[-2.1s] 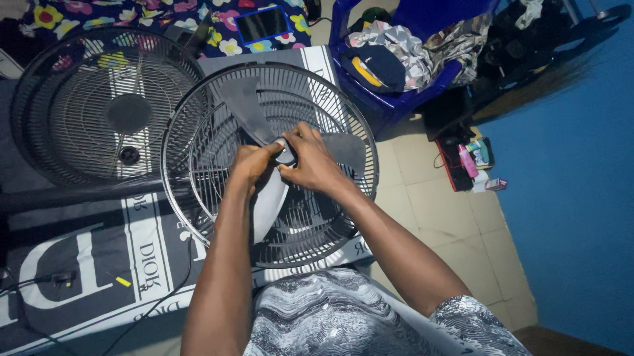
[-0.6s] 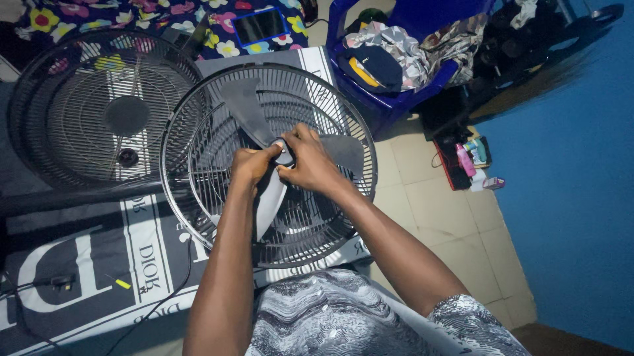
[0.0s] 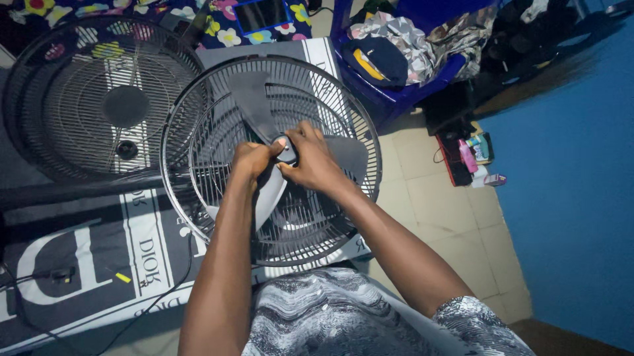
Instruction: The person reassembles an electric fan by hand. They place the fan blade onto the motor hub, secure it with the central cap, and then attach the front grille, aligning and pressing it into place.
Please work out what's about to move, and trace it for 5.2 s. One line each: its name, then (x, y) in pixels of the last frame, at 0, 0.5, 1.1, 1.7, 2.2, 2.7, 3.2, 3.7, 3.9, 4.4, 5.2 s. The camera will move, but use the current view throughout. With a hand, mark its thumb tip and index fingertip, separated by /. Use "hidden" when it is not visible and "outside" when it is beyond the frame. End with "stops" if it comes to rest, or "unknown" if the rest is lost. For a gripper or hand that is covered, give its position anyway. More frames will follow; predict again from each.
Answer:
gray three-blade fan propeller: (285, 149) (286, 154) (282, 160) (278, 163) (290, 159) (288, 151) (280, 145) (272, 142) (271, 142) (272, 146) (269, 148)
left hand: (282, 142)/(277, 156) (279, 148)/(270, 158) (273, 152)/(261, 161) (217, 173)/(212, 176) (214, 172)/(208, 167) (219, 181)/(214, 175) (223, 190)/(216, 182) (261, 197)/(226, 170) (257, 194)/(225, 165) (253, 188)/(223, 163) (251, 189)/(221, 163)
right hand: (282, 168)/(286, 131) (278, 172)/(287, 142) (277, 176)/(284, 141) (299, 169)/(291, 140) (331, 169)/(324, 158) (328, 168)/(328, 156) (324, 156)/(324, 137) (301, 167)/(317, 127) (298, 171)/(312, 158) (275, 183)/(288, 179) (298, 161)/(305, 157)

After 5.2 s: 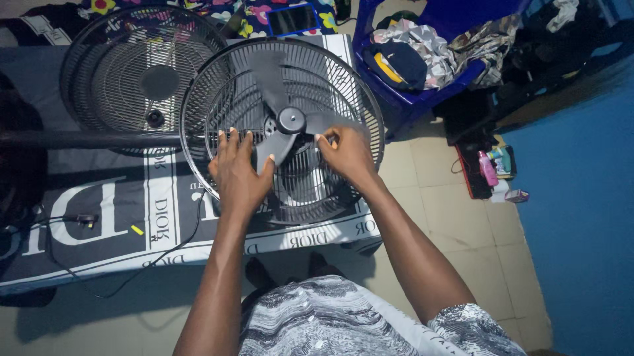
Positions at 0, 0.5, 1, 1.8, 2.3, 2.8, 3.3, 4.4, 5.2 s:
gray three-blade fan propeller: (291, 121) (291, 121) (289, 125) (279, 130) (289, 127) (310, 128) (300, 114) stops
small black blade cap: (155, 120) (155, 120) (155, 120) (155, 120) (155, 120) (155, 120) (155, 120) (155, 120) (187, 109)
left hand: (270, 159)/(247, 132) (271, 162)/(240, 135) (276, 178)/(250, 149) (273, 173)/(248, 143) (270, 173)/(244, 146) (256, 169)/(233, 139) (189, 166)/(155, 137) (101, 131)/(71, 102) (90, 123)/(70, 93)
right hand: (316, 136)/(324, 136) (320, 150)/(337, 121) (330, 149)/(338, 119) (287, 147)/(303, 120) (280, 133)/(295, 119) (302, 136)/(324, 113) (249, 135)/(262, 115) (140, 115)/(146, 90) (184, 111)/(183, 106)

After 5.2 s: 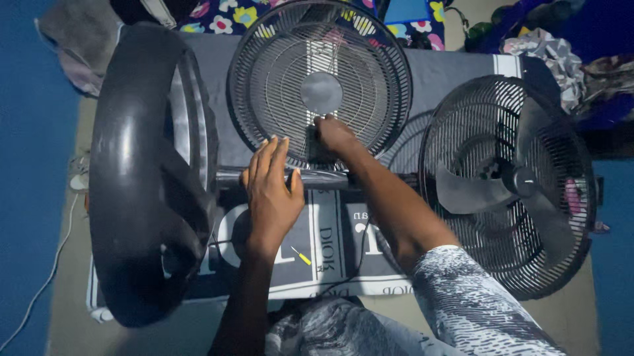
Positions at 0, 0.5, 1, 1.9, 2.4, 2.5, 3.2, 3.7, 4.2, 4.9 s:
gray three-blade fan propeller: (522, 181) (522, 181) (522, 181) (515, 205) (485, 211) (483, 212) (481, 212) (484, 211) stops
small black blade cap: (321, 127) (323, 142) (408, 196) (530, 238) (528, 220) (532, 225) (519, 221) (529, 213) (521, 212) (527, 213)
left hand: (297, 173)/(283, 139) (300, 172)/(287, 144) (381, 187)/(381, 184) (510, 226)/(506, 207) (498, 231)/(484, 196) (498, 231)/(485, 196) (493, 231)/(485, 197) (498, 230)/(484, 195) (502, 227)/(485, 195) (501, 227)/(486, 201)
right hand: (320, 131)/(316, 123) (313, 156)/(321, 132) (406, 217)/(421, 178) (520, 244)/(524, 229) (509, 219)/(509, 211) (512, 224)/(513, 214) (503, 218)/(503, 213) (507, 209)/(506, 202) (502, 209)/(500, 202) (505, 212)/(502, 197)

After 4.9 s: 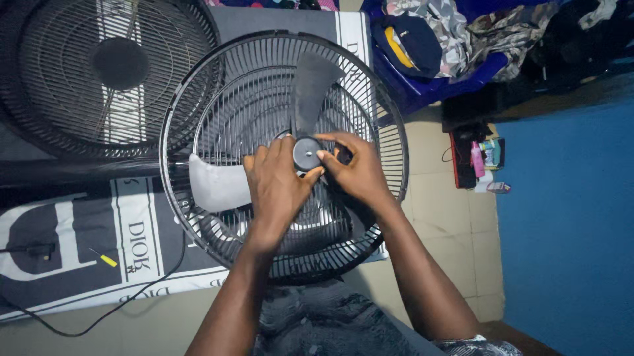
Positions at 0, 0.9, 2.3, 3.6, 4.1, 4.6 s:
gray three-blade fan propeller: (308, 154) (326, 176) (312, 176) (296, 168) stops
small black blade cap: (343, 154) (334, 163) (340, 166) (307, 150) stops
left hand: (320, 173)/(296, 147) (317, 178)/(305, 151) (300, 186)/(286, 147) (297, 177)/(285, 144) stops
right hand: (320, 156)/(319, 140) (319, 165)/(327, 158) (324, 173)/(334, 148) (295, 165)/(316, 146) (300, 161)/(308, 140) (293, 159)/(317, 148)

